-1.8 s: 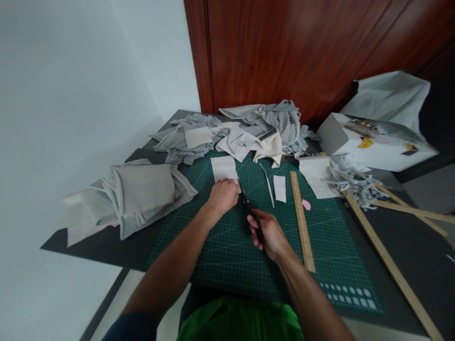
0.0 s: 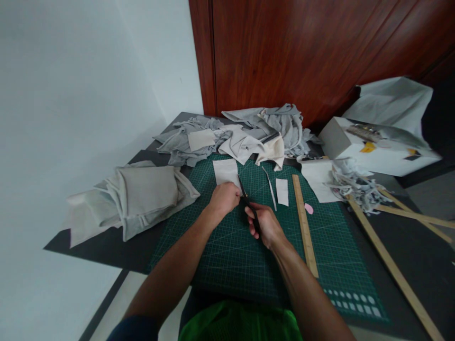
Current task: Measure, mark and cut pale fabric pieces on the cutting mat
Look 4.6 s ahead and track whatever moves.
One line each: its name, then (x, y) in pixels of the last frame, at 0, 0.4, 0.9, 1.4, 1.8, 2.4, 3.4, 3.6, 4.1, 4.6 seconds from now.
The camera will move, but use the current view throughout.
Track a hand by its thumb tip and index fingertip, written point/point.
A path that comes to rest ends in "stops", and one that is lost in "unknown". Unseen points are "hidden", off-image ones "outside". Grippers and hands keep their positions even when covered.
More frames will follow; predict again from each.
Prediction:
black scissors: (247, 202) (247, 201) (245, 196) (244, 194) (243, 190) (241, 186) (239, 182) stops
right hand: (244, 210)/(247, 214) (244, 208)/(247, 212) (244, 204)/(245, 208) (242, 201)/(243, 204) (241, 200)/(241, 201) (241, 199)/(240, 200) (241, 194)/(241, 194) (241, 194)/(241, 193) (238, 189)/(240, 191) (238, 187)/(240, 188)

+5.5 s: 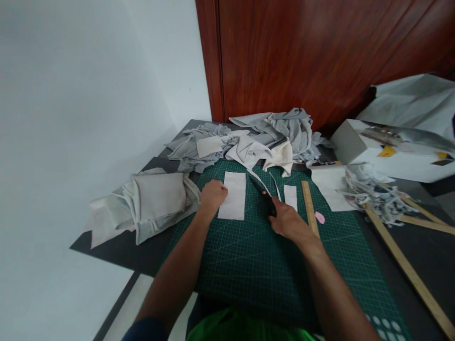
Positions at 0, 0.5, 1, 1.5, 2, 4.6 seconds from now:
black scissors: (266, 196) (266, 196) (266, 201) (268, 202) (273, 210) (273, 210)
medium pale fabric rectangle: (233, 196) (234, 197) (241, 198) (249, 197) (261, 200) (174, 191)
left hand: (222, 189)/(224, 190) (226, 192)/(228, 191) (240, 186)/(236, 180) (245, 195)/(247, 180) (256, 195)/(253, 182) (179, 201)/(177, 190)
right hand: (270, 216)/(267, 198) (274, 216)/(269, 200) (274, 220)/(270, 204) (272, 219)/(267, 213) (267, 198)/(264, 197) unknown

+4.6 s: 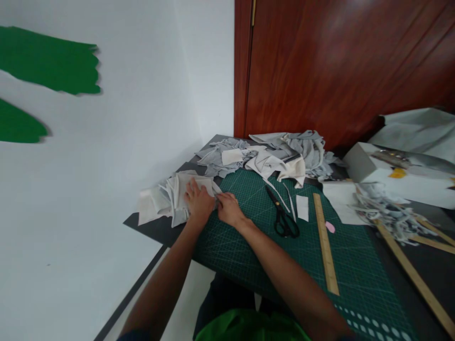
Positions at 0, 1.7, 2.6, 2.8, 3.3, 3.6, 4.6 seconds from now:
long pale fabric piece: (343, 202) (343, 202) (343, 202) (343, 202) (343, 202) (347, 192) (294, 202)
small pale fabric rectangle: (302, 207) (299, 198) (378, 211) (399, 214) (391, 216) stops
left hand: (208, 196)/(206, 188) (271, 200)/(277, 198) (329, 210)/(338, 206) (329, 211)/(337, 207) (307, 203)/(317, 200) (294, 200)/(303, 197) (280, 197)/(278, 188)

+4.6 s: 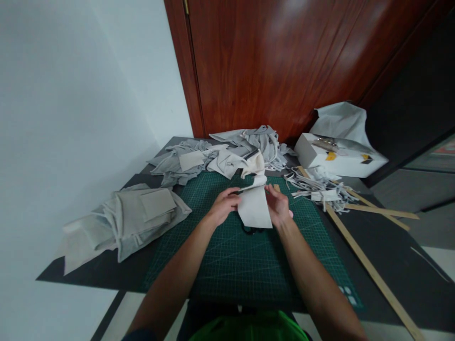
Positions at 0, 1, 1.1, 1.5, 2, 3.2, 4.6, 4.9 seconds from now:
black scissors: (249, 229) (249, 229) (249, 229) (249, 229) (251, 209) (253, 197) stops
long pale fabric piece: (255, 203) (243, 204) (241, 204) (229, 200) (233, 199) (247, 217) (252, 232) (253, 232)
left hand: (243, 198)/(241, 189) (237, 204)/(238, 192) (244, 208)/(243, 191) (232, 198)/(230, 191) (233, 198)/(229, 183) (219, 200)/(219, 193) (269, 251)/(262, 226) unknown
right hand: (268, 185)/(265, 186) (257, 192)/(255, 187) (253, 195)/(249, 190) (247, 207)/(244, 203) (250, 212)/(246, 204) (261, 216)/(259, 214) (292, 225)/(289, 222) (299, 222)/(296, 216)

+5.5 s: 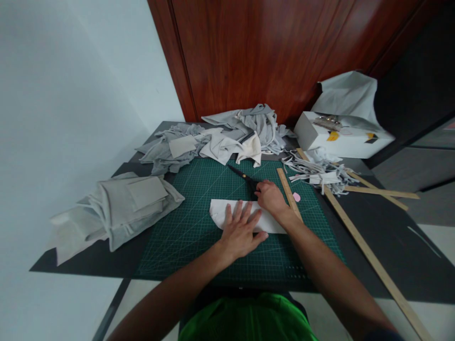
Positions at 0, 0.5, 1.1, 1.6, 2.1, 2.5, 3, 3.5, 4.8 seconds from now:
long pale fabric piece: (248, 216) (247, 205) (246, 206) stops
short wooden ruler: (291, 200) (295, 212) (295, 210) (266, 200) (260, 201) stops
left hand: (267, 234)/(260, 211) (254, 214)/(252, 199) (233, 216)/(233, 203) (234, 217)/(232, 205) (233, 216)/(232, 205) (232, 216)/(232, 205) stops
right hand: (257, 191)/(256, 192) (283, 186)/(286, 182) (289, 190)/(287, 185) (259, 196)/(247, 193) (251, 202)/(245, 196) (255, 202)/(247, 200) (255, 206)/(247, 199) (259, 212)/(248, 202) (261, 211)/(254, 193)

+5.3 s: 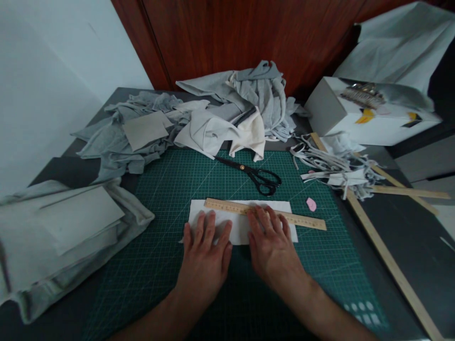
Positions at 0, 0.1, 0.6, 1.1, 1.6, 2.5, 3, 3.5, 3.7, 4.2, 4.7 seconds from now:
short wooden ruler: (264, 214) (265, 214) (264, 213) (268, 216) (268, 216) (272, 225) (268, 225) (250, 217) stops
left hand: (227, 243)/(230, 225) (227, 243)/(230, 224) (228, 243)/(230, 224) (229, 246)/(230, 225) (228, 246)/(230, 226) (227, 249)/(238, 240) (227, 248)/(235, 243) (227, 249)/(234, 244) (227, 249)/(234, 243) (227, 250)/(234, 245) (224, 248)/(232, 233)
right hand: (257, 237)/(246, 211) (257, 237)/(246, 210) (260, 230)/(250, 211) (265, 228)/(251, 213) (266, 227)/(252, 214) (271, 227)/(252, 218) (267, 229)/(256, 225) (255, 227)/(239, 216) (260, 224)/(246, 216) (261, 220)/(247, 213) (257, 221)/(249, 217)

